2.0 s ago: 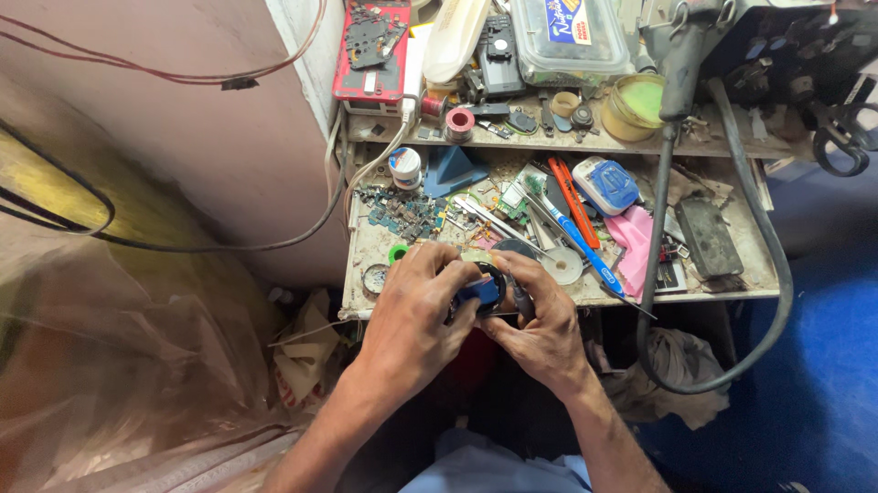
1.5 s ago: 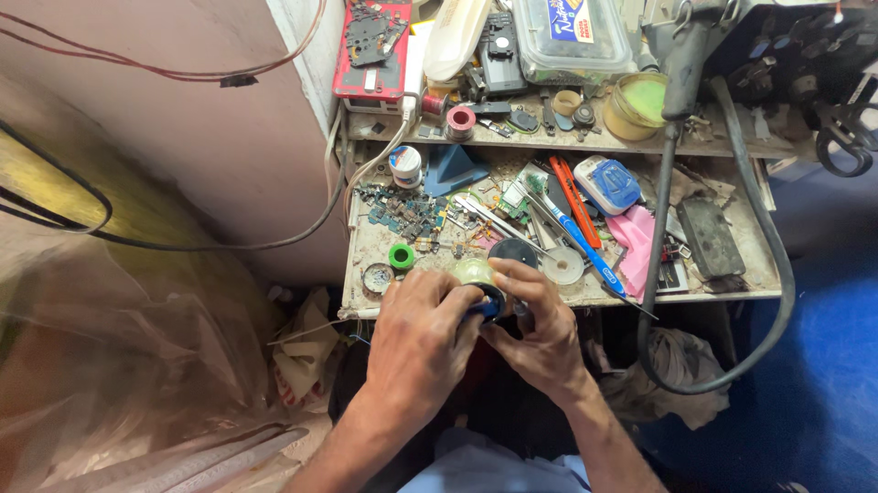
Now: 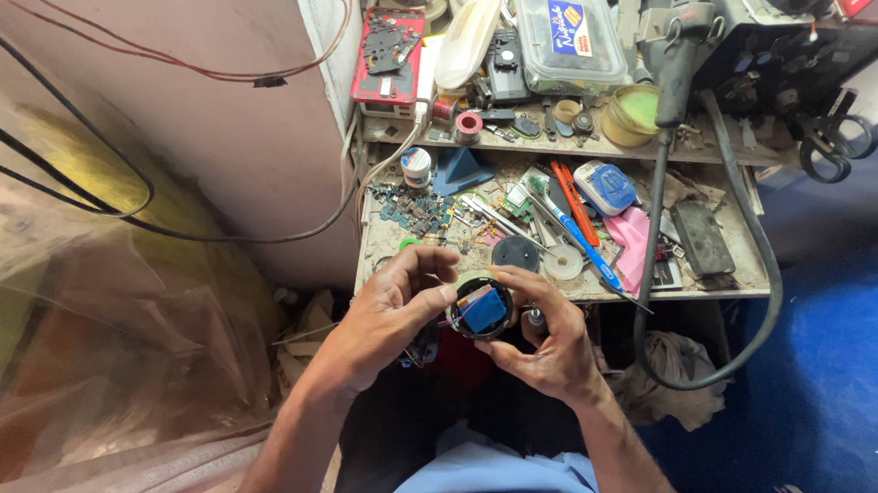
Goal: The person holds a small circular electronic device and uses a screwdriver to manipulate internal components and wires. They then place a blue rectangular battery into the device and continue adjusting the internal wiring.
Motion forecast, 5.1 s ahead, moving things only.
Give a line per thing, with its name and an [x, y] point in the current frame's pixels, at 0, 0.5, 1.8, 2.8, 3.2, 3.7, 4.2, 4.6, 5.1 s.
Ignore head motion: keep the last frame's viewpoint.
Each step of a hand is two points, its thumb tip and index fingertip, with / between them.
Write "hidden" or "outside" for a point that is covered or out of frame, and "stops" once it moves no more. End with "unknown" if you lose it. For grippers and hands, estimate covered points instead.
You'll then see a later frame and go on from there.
round black device housing: [481, 308] [480, 306] [481, 298] [474, 274] stops
blue rectangular battery: [481, 310] [481, 307] [481, 298] [474, 272] stops
round black cover with wires: [418, 348] [427, 344] [422, 319] [418, 304] [428, 296] [469, 307] [523, 300] [528, 307] [528, 308]
small silver screwdriver: [535, 319] [534, 315] [532, 308] [521, 290] [518, 319] [529, 324] [580, 303] [585, 310] [585, 313]
left hand: [449, 289]/[458, 263] [462, 300]/[460, 269] [439, 270]/[443, 244] [425, 281]/[420, 219] [440, 262]/[428, 215] [424, 288]/[403, 254] [433, 328]/[389, 287] [437, 328]/[396, 291] [439, 330]/[399, 295]
right hand: [484, 346]/[499, 276] [481, 344]/[497, 272] [482, 333]/[501, 265] [473, 307]/[492, 245] [475, 306]/[490, 281] [490, 315]/[487, 313] [546, 298]/[546, 301] [551, 302]/[549, 308] [550, 304]/[548, 312]

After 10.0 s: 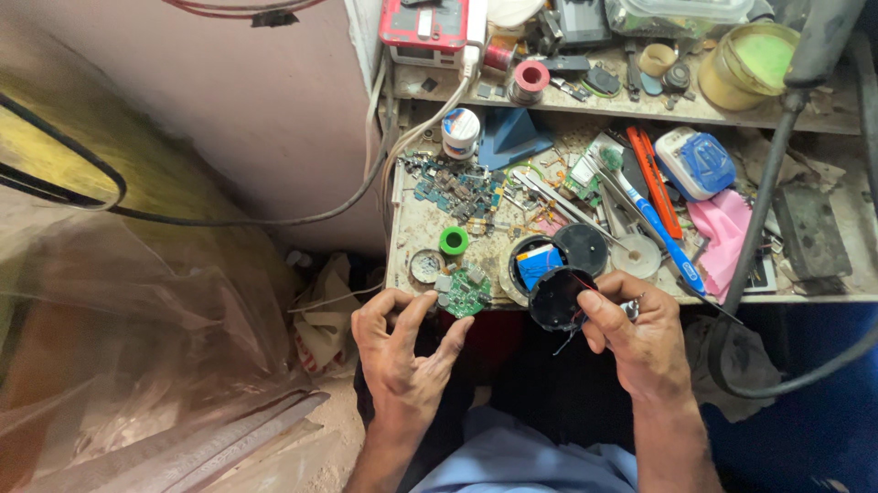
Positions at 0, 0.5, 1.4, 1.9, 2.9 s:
round black cover with wires: [560, 299] [554, 296] [534, 276] stops
small silver screwdriver: [630, 310] [626, 306] [606, 289] [617, 291] [646, 270]
left hand: [466, 323]/[431, 292] [463, 328]/[423, 297] [441, 381]/[428, 358] [445, 382]/[435, 362] [410, 390]/[397, 370]
right hand: [587, 297]/[585, 305] [583, 297]/[580, 300] [565, 281]/[561, 270] [576, 283]/[571, 272] [624, 277]/[637, 228]

